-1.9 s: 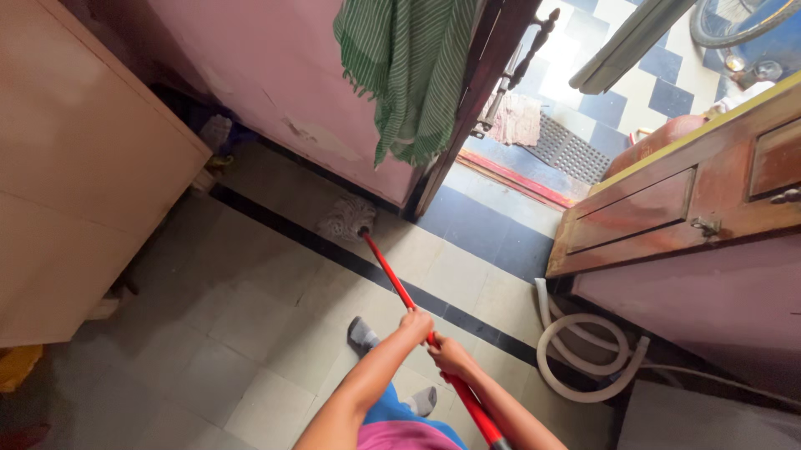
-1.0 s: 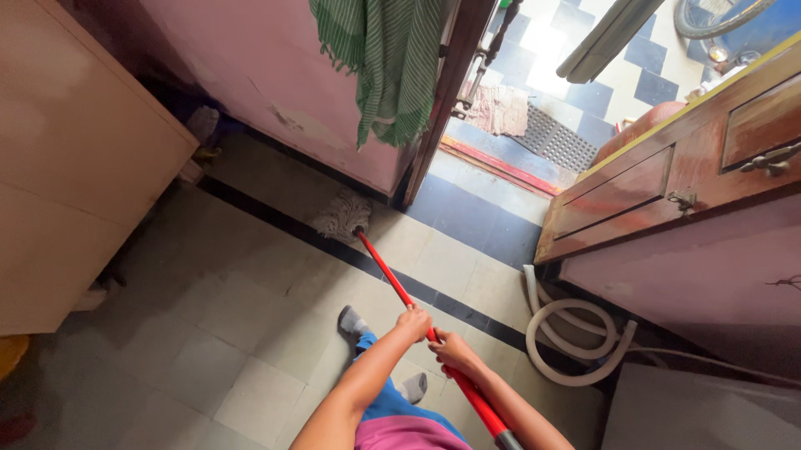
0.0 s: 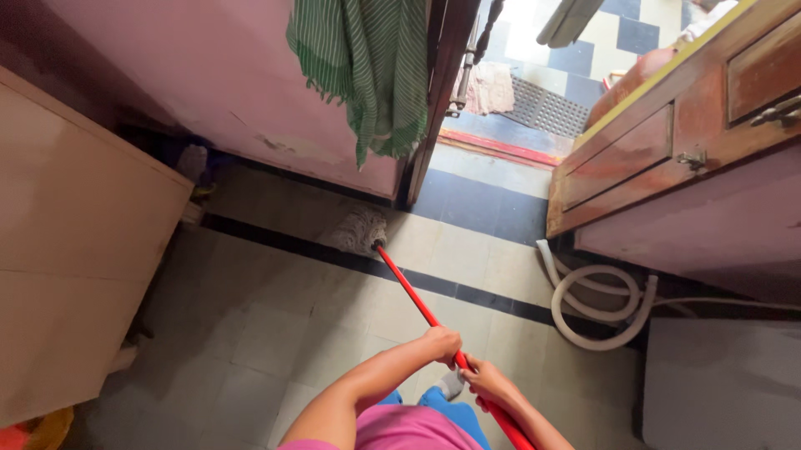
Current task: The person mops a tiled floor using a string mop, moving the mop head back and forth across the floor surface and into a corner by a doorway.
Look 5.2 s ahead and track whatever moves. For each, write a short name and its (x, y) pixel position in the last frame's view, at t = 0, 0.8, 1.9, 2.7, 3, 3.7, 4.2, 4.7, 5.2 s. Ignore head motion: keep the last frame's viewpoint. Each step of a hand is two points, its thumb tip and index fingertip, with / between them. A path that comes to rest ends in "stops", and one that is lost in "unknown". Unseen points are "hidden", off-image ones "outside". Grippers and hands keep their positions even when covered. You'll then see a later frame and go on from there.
string mop with red handle: (413, 295) (400, 283) (437, 349) (457, 351) (469, 368) (478, 383) (474, 354) (484, 359) (493, 373)
left hand: (452, 371)/(445, 357) (427, 336)/(423, 327) (454, 415)/(456, 402) (484, 415)/(482, 403) (501, 436)/(497, 425) outside/(502, 442) (491, 413)/(492, 402) (497, 415)/(496, 409) (507, 430)/(510, 423)
right hand: (463, 370)/(457, 360) (420, 352)/(419, 348) (470, 436)/(466, 423) (497, 442)/(493, 424) outside outside (499, 444)/outside outside outside

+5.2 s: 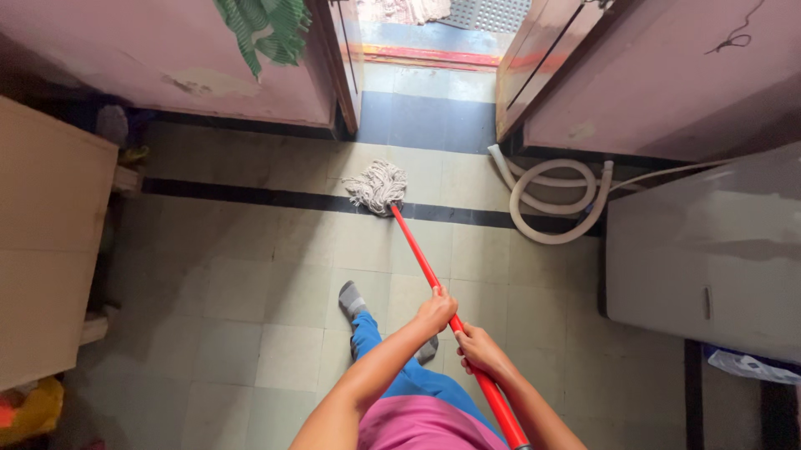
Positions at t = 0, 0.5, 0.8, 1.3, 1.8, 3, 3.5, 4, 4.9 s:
string mop with red handle: (421, 259) (411, 239) (426, 260) (412, 234) (394, 258) (374, 227) (399, 206) (424, 212) (433, 205)
left hand: (442, 309)/(446, 303) (433, 286)/(431, 274) (451, 312)/(454, 303) (431, 275)/(434, 267) (393, 290)/(402, 314) (353, 298)/(343, 300) (388, 277)/(382, 281) (428, 292)/(429, 295) (442, 281)/(443, 284)
right hand: (457, 331)/(453, 337) (435, 311)/(433, 312) (465, 337)/(460, 333) (428, 299)/(426, 303) (388, 308)/(381, 318) (337, 270)/(369, 256) (373, 239)/(392, 234) (413, 252)/(422, 250) (423, 242)/(430, 246)

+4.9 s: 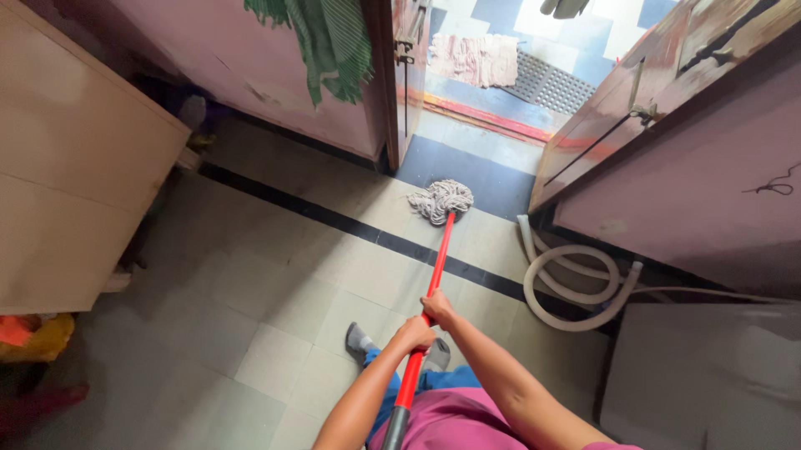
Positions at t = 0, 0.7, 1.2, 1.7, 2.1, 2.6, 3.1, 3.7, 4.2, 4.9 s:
string mop with red handle: (439, 264) (442, 269) (431, 293) (454, 263) (442, 287) (458, 264) (471, 256) (467, 264) (467, 265) (474, 265)
left hand: (426, 339)/(427, 342) (428, 346)/(428, 340) (408, 374)/(399, 361) (439, 343)/(428, 331) (412, 375)/(404, 363) (437, 343)/(424, 321) (457, 332)/(440, 305) (452, 336)/(441, 307) (447, 339)/(440, 313) (461, 332)/(452, 313)
right hand: (420, 296)/(426, 301) (423, 299)/(430, 298) (405, 334)/(426, 327) (433, 300)/(455, 283) (413, 331)/(437, 316) (429, 303)/(456, 286) (444, 291)/(470, 275) (446, 294)/(459, 285) (445, 293)/(454, 290) (452, 290)/(460, 289)

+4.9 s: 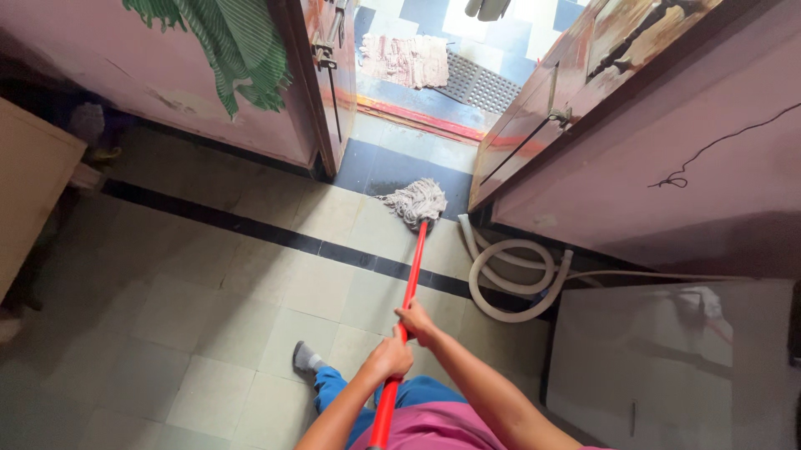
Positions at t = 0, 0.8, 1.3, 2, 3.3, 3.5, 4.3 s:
string mop with red handle: (413, 278) (405, 296) (423, 267) (427, 275) (344, 302) (316, 326) (285, 328)
left hand: (404, 350)/(394, 330) (383, 383)/(375, 350) (406, 340)/(400, 314) (416, 346)/(408, 323) (330, 410)/(321, 385) (298, 435)/(285, 408) (258, 415)/(259, 409)
right hand: (393, 306)/(402, 303) (382, 332)/(391, 325) (401, 292)/(413, 291) (405, 302)/(419, 293) (323, 361)/(354, 329) (295, 390)/(326, 356) (257, 369)/(278, 361)

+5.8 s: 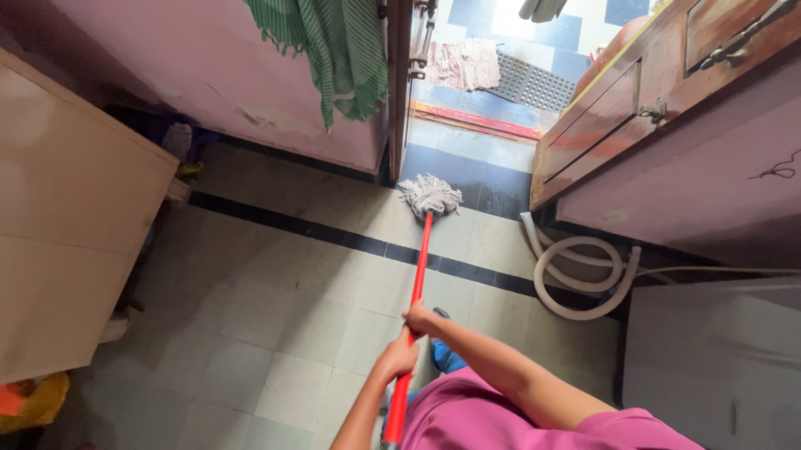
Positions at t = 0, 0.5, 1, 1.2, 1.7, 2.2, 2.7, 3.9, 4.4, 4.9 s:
string mop with red handle: (421, 270) (419, 283) (410, 298) (413, 283) (427, 251) (437, 237) (434, 227) (434, 217) (434, 211) (430, 227)
left hand: (414, 344)/(410, 321) (408, 343)/(411, 334) (397, 358)/(396, 351) (401, 344)/(395, 335) (417, 310)/(415, 306) (432, 311)/(422, 294) (433, 280)/(430, 270) (434, 277)/(429, 268) (443, 271)/(436, 260) (435, 295)/(427, 286)
right hand: (397, 306)/(409, 311) (398, 313)/(405, 321) (385, 329)/(402, 323) (392, 314)/(405, 309) (412, 285)/(415, 283) (417, 287)/(442, 271) (418, 265)/(433, 258) (418, 266)/(440, 245) (423, 259)/(442, 236) (420, 277)/(437, 259)

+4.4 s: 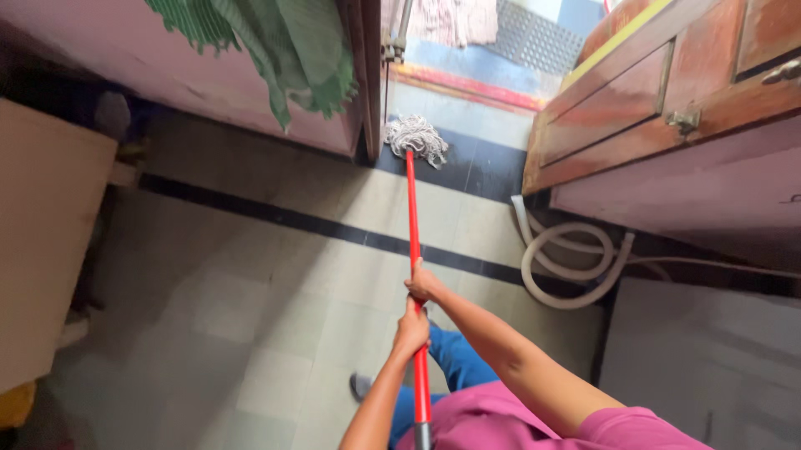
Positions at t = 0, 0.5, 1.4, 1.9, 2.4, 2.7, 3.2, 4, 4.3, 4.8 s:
string mop with red handle: (414, 226) (410, 245) (428, 206) (448, 225) (430, 186) (424, 184) (417, 183) (407, 220) (403, 193) (412, 226)
left hand: (423, 306)/(415, 289) (413, 334)/(405, 318) (438, 271)/(434, 270) (449, 293)/(448, 294) (432, 247)/(441, 230) (431, 252)/(431, 248) (427, 239)/(426, 235) (411, 282)/(414, 272) (403, 253)/(409, 241) (421, 298)/(418, 294)
right hand: (402, 278)/(424, 248) (398, 301)/(417, 276) (418, 247)/(430, 232) (451, 274)/(451, 265) (429, 251)/(440, 235) (429, 269)/(440, 242) (423, 256)/(425, 244) (401, 303)/(407, 290) (392, 272)/(399, 257) (416, 317)/(414, 306)

